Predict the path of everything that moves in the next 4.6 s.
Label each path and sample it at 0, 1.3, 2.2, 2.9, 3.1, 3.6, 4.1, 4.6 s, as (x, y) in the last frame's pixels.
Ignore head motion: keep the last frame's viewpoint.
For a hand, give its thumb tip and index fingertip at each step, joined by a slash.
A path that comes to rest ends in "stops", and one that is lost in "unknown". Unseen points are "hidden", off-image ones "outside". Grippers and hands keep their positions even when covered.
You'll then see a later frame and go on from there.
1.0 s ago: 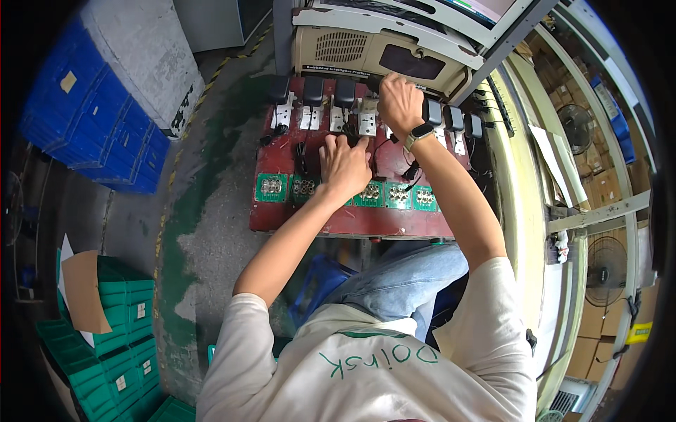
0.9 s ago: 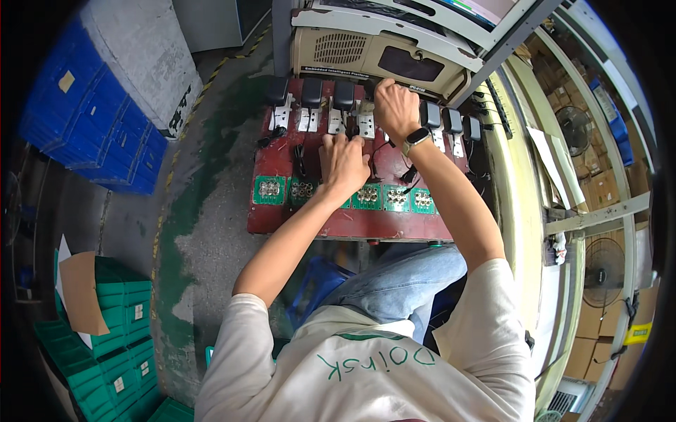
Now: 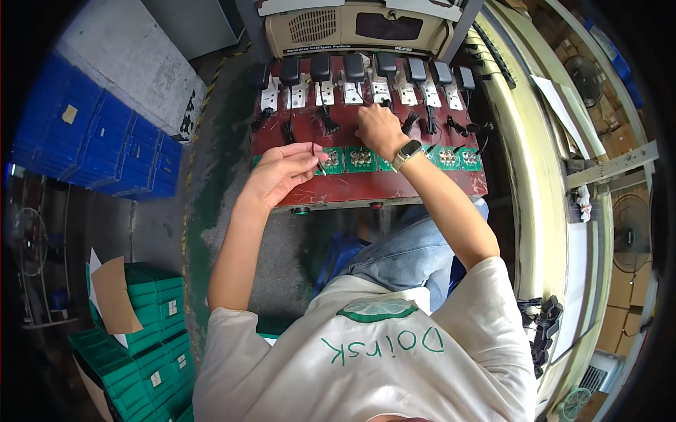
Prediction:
bundled black adapter cable: (288, 131) (288, 131) (288, 131) (290, 132) (286, 135) (293, 134) (300, 133) (307, 133)
left hand: (312, 159)/(317, 150) (330, 152)/(330, 144) (249, 133)/(248, 125) (251, 162)/(255, 154) (251, 157)/(252, 148) (257, 150)/(254, 132) (265, 159)/(265, 148) (265, 165)/(267, 157)
right hand: (365, 125)/(368, 123) (372, 105)/(374, 107) (375, 146)/(376, 144) (297, 180)/(288, 174) (290, 168)/(279, 163) (313, 143)/(313, 141) (308, 151)/(306, 147) (303, 180)/(298, 166)

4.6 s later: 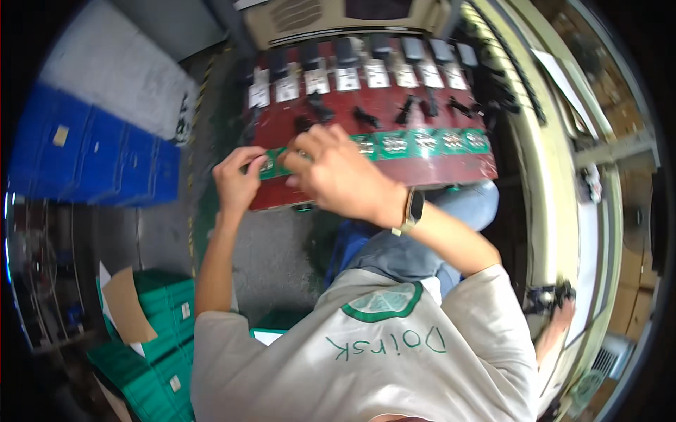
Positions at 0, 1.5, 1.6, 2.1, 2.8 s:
bundled black adapter cable: (251, 124) hidden (270, 109) (270, 109) hidden
left hand: (262, 162)/(263, 153) (428, 92)/(421, 101) (431, 103)/(422, 113) (452, 140)/(454, 133) (414, 60)/(376, 43)
right hand: (302, 176)/(295, 161) (419, 106)/(427, 108) (436, 140)/(443, 138) (476, 135)/(479, 136) (410, 55)/(439, 58)

